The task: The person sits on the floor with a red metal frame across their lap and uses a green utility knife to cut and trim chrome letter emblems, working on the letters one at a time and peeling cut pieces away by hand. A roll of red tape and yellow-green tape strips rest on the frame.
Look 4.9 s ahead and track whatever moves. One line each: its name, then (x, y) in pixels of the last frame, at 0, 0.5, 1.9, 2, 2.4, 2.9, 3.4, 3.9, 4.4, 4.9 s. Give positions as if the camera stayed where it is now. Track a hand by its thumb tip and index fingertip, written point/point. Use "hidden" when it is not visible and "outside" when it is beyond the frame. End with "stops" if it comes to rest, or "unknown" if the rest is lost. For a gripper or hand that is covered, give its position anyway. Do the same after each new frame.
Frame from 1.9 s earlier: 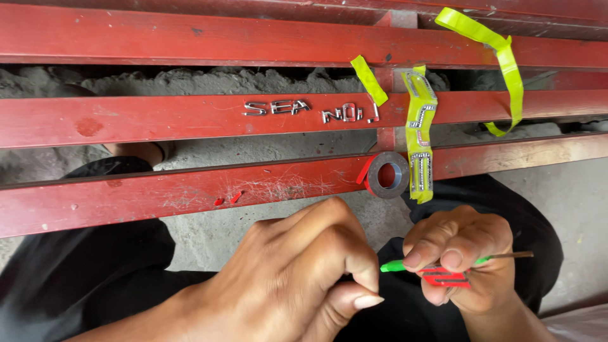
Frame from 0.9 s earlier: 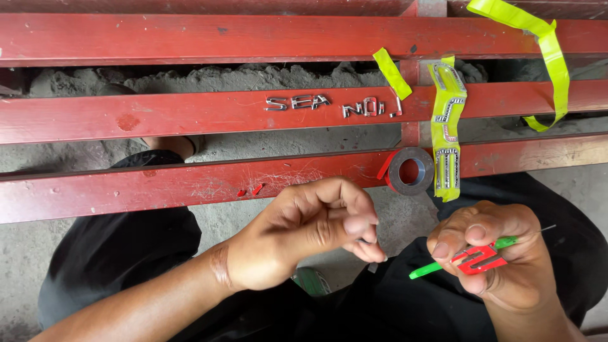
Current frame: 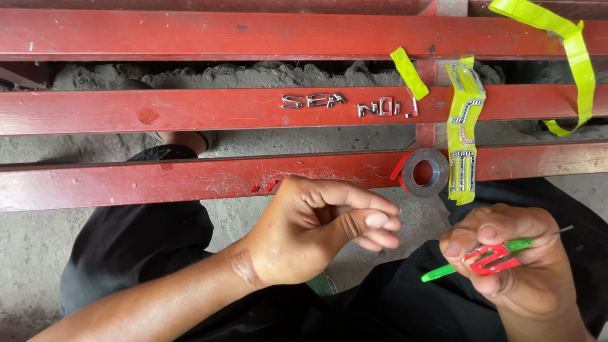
green utility knife: (494, 254) (486, 252) (474, 252) (474, 251) (472, 250) (473, 251) (440, 248) (417, 239) (411, 236) (420, 227)
chrome letter emblem with red backing: (491, 259) (481, 242) (469, 247) (470, 247) (471, 249) (473, 252) (407, 235) (355, 193) (362, 195) (384, 223)
left hand: (377, 221)/(391, 215) (372, 229)/(374, 218) (355, 262)/(383, 252) (354, 261)/(374, 256) (370, 265)/(367, 260) (397, 270)/(368, 262) (404, 249)/(421, 230) (347, 199)/(359, 178) (342, 209)/(371, 178) (334, 210)/(368, 173)
right hand: (490, 289)/(486, 237) (492, 270)/(473, 218) (499, 269)/(442, 228) (499, 268)/(444, 228) (500, 271)/(446, 229) (526, 271)/(437, 246) (429, 246)/(414, 260) (415, 224)/(395, 216) (393, 228)/(380, 226) (402, 224)/(391, 218)

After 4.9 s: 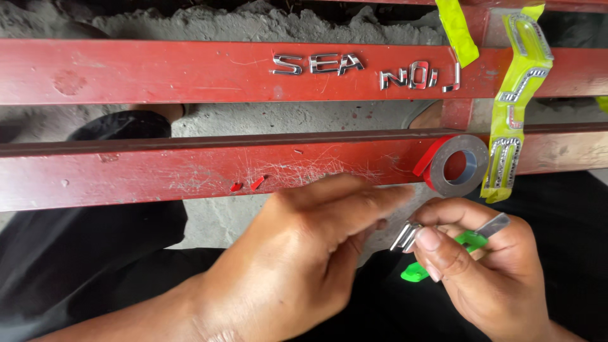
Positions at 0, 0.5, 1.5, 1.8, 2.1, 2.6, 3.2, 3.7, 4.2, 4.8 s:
green utility knife: (456, 247) (475, 245) (407, 255) (349, 319) (384, 264) (394, 224) (380, 217) stops
chrome letter emblem with red backing: (406, 237) (421, 226) (364, 176) (340, 159) (342, 152) (342, 144) (345, 150) (343, 148) (345, 150) (346, 153)
left hand: (349, 239)/(407, 192) (350, 249)/(394, 179) (348, 194)/(363, 175) (331, 171)/(338, 150) (338, 166)/(343, 135) (330, 158)/(337, 136) (333, 151)/(333, 148) (331, 147)/(330, 148) (331, 153)/(330, 149) (333, 164)/(328, 154)
right hand: (431, 240)/(416, 229) (455, 229)/(436, 225) (393, 251)/(380, 218) (341, 325)/(330, 297) (376, 271)/(377, 247) (380, 219)/(383, 208) (372, 220)/(369, 202) (370, 221)/(368, 206) (371, 219)/(367, 200) (368, 218)/(376, 215)

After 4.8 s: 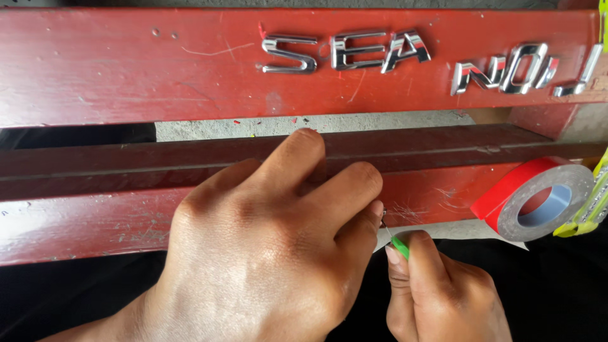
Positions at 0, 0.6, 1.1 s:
green utility knife: (402, 249) (419, 275) (397, 248)
left hand: (360, 236)/(352, 214) (371, 227)/(339, 233) (356, 229)/(348, 208)
right hand: (393, 249)/(402, 244) (410, 275)/(414, 268) (387, 250)/(383, 230)

